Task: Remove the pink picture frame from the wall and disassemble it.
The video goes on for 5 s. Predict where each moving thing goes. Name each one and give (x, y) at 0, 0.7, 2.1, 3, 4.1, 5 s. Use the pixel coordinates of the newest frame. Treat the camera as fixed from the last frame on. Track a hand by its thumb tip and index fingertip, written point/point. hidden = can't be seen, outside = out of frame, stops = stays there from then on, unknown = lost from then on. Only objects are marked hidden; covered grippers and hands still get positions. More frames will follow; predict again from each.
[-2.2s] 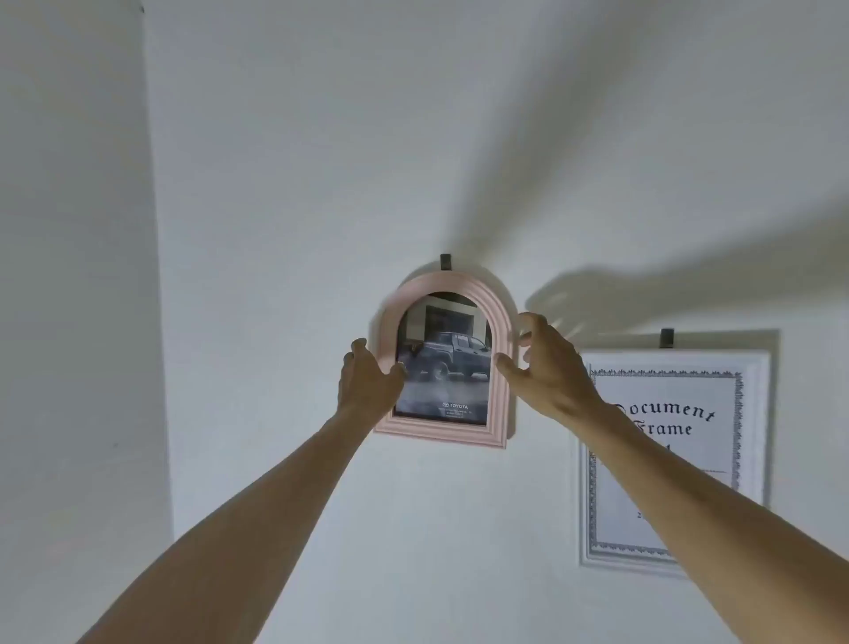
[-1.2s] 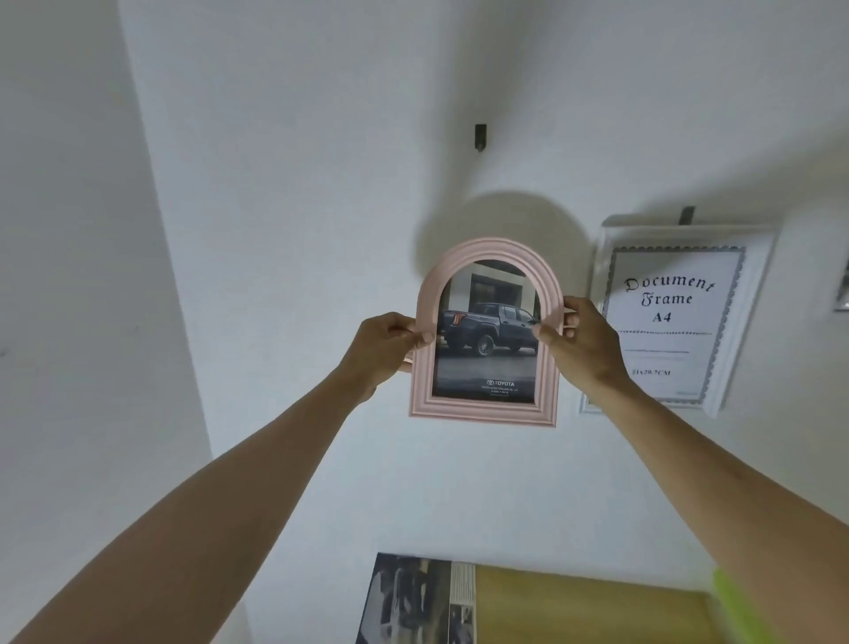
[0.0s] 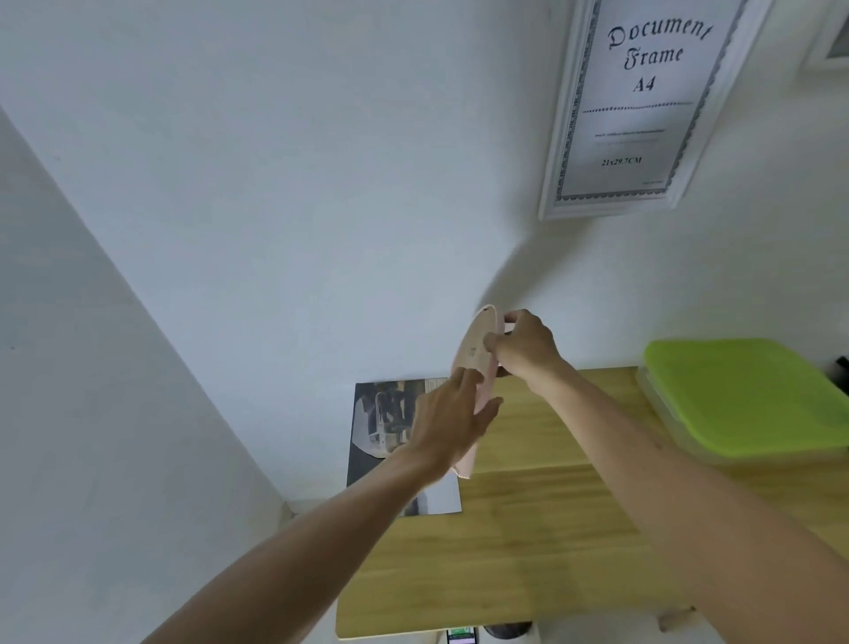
pink arched picture frame: (475, 378) (516, 384) (531, 393) (528, 452) (528, 456) (523, 461)
brown arched backing board: (471, 361) (518, 383) (532, 391) (606, 438) (630, 438) (630, 438)
arched dark pickup picture with white back: hidden hidden hidden (543, 439) (543, 439) (527, 447)
left hand: (497, 394)/(479, 379) (473, 367)/(466, 329) (491, 383)/(468, 368) (502, 462)/(478, 426) (497, 466)/(478, 437) (513, 481)/(485, 459)
right hand: (492, 342)/(498, 321) (559, 335)/(547, 292) (575, 385)/(571, 384) (659, 433)/(638, 424) (585, 456)/(576, 445) (549, 456)/(551, 474)

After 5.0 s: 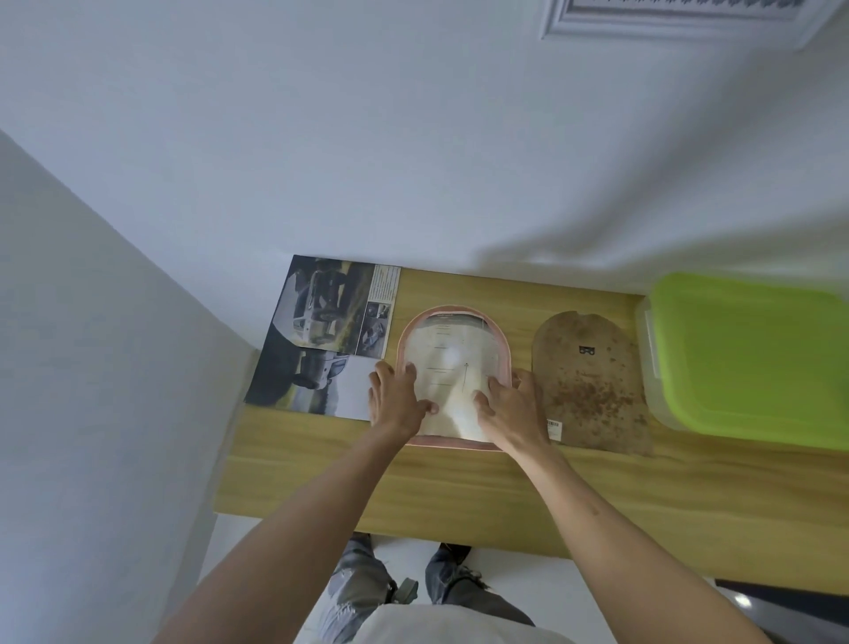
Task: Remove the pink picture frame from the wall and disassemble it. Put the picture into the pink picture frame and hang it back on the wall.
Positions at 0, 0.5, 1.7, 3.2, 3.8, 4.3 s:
arched dark pickup picture with white back: (451, 377) (473, 369) (662, 515) (706, 507) (712, 488) (712, 488)
left hand: (435, 403)/(414, 372) (459, 403)/(433, 345) (596, 504)/(609, 499) (706, 531)/(692, 482) (559, 454)/(533, 418) (377, 379)/(362, 355)
right hand: (483, 386)/(486, 401) (495, 375)/(516, 358) (718, 522)/(728, 506) (755, 517)/(752, 486) (617, 450)/(612, 421) (428, 388)/(432, 359)

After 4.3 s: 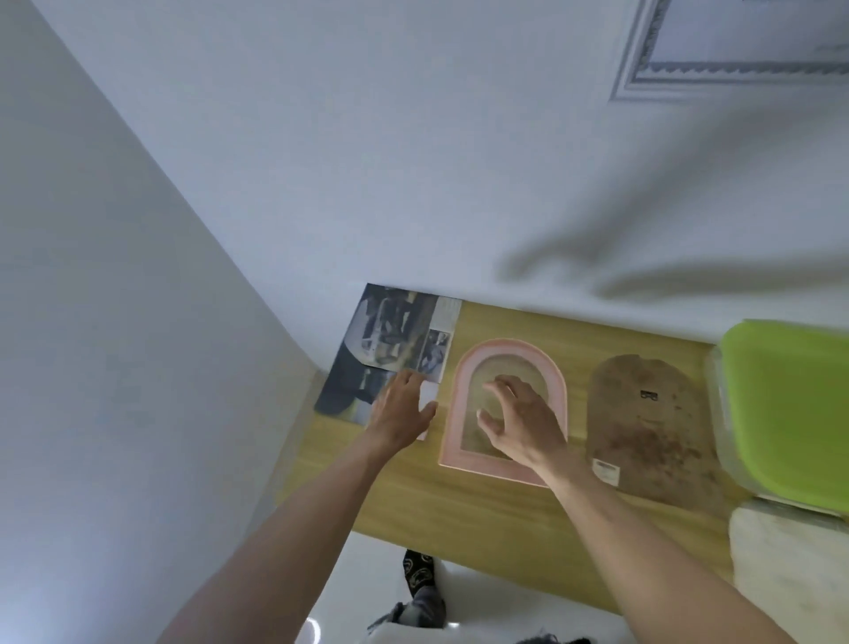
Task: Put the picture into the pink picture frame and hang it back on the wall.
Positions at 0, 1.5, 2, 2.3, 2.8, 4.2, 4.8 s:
arched silver pickup picture with printed back: (401, 332) (399, 311) (454, 303) (486, 337) (509, 411) (501, 406) (503, 405)
left hand: (434, 400)/(422, 377) (376, 317)/(369, 305) (410, 301)/(398, 281) (434, 336)/(432, 305) (461, 414)/(468, 380) (458, 402)/(460, 383) (560, 413)/(562, 393)
right hand: (482, 414)/(488, 387) (426, 319)/(420, 309) (498, 302)/(500, 273) (533, 348)/(541, 328) (556, 429)/(555, 412) (545, 415)/(552, 392) (640, 446)/(655, 426)

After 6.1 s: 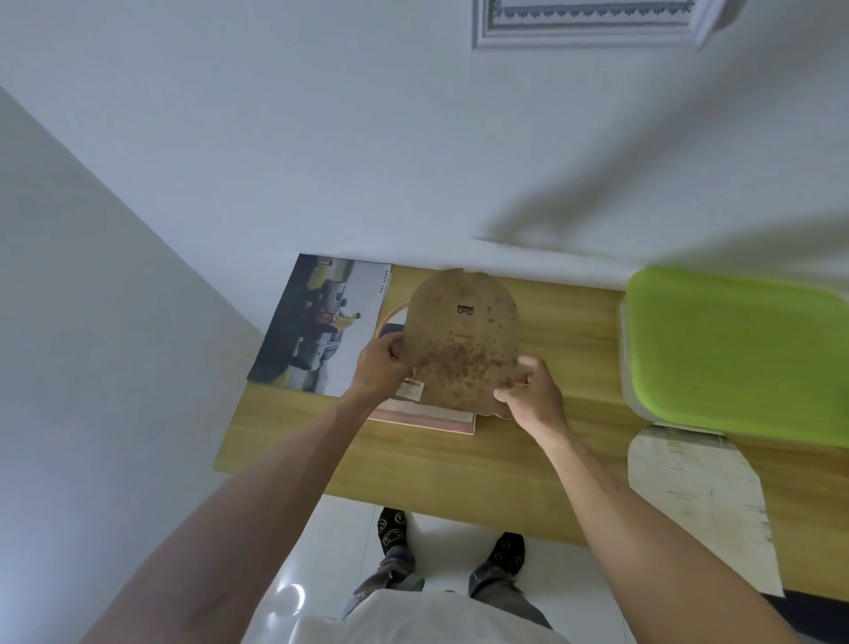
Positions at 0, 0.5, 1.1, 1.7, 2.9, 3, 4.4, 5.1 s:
pink arched picture frame: (418, 378) (418, 378) (418, 378) (418, 378) (418, 378) (418, 378) (447, 316) (395, 301)
brown arched backing board: (462, 344) (422, 358) (419, 364) (419, 363) (419, 361) (418, 361) (446, 316) hidden
arched silver pickup picture with printed back: (394, 332) hidden hidden hidden hidden hidden hidden (408, 274)
left hand: (418, 364)/(414, 343) (372, 386)/(373, 356) (375, 386)/(367, 382) (380, 374)/(402, 312) (398, 361)/(412, 309) (394, 368)/(412, 306) (412, 291)/(397, 274) (456, 276)/(429, 212)
right hand: (503, 396)/(519, 364) (461, 407)/(482, 375) (459, 412)/(479, 382) (456, 413)/(453, 318) (453, 406)/(442, 310) (453, 405)/(443, 309) (491, 281)/(538, 256) (516, 157)/(496, 149)

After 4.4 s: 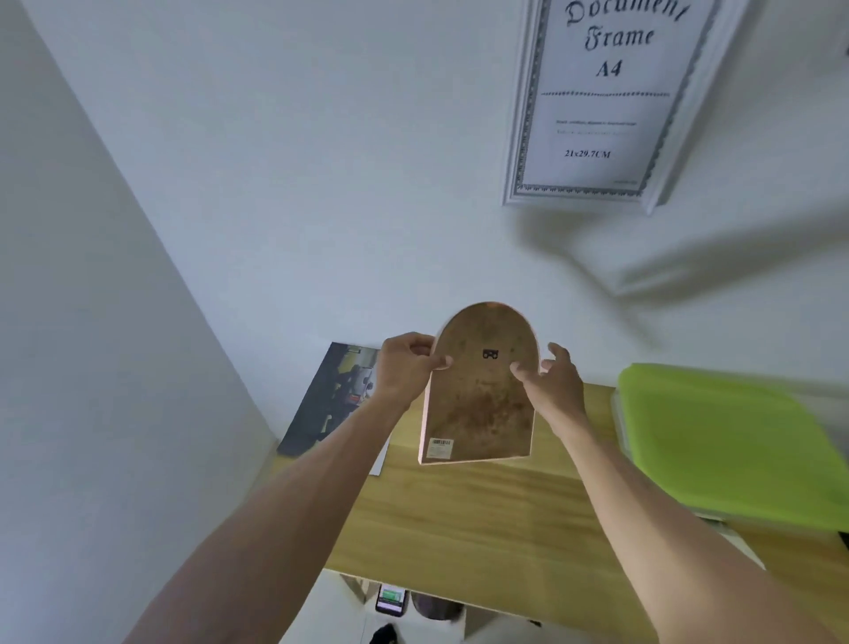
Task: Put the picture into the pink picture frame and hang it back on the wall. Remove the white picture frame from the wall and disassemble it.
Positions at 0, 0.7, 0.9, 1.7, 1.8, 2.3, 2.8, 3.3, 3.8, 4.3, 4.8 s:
pink arched picture frame: (482, 385) (476, 341) (483, 294) (356, 29) outside outside stops
arched silver pickup picture with printed back: hidden (479, 324) (478, 288) (359, 31) outside outside stops
left hand: (455, 363)/(443, 350) (520, 333)/(504, 293) (437, 224)/(411, 163) outside outside outside outside outside outside outside (539, 54)/(524, 26)
right hand: (515, 360)/(548, 344) (552, 267)/(542, 261) (573, 194)/(561, 182) outside outside outside outside outside outside outside (698, 65)/outside

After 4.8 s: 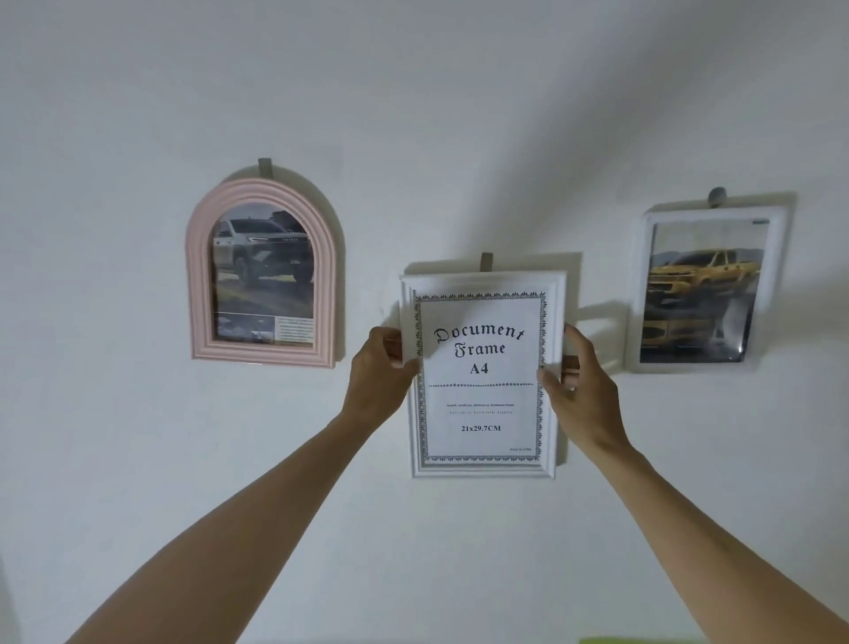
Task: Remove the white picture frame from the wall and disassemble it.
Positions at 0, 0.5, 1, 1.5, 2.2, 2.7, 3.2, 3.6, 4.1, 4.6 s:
white rectangular document frame: (482, 374) (457, 380) (382, 529) outside outside outside outside outside outside outside
left hand: (418, 361)/(404, 340) (383, 372)/(376, 353) (301, 524)/(300, 499) outside/(302, 629) outside/(282, 622) outside outside outside outside outside
right hand: (543, 373)/(559, 328) (529, 375)/(542, 329) (453, 506)/(467, 463) (345, 582)/(373, 557) outside outside outside outside outside outside

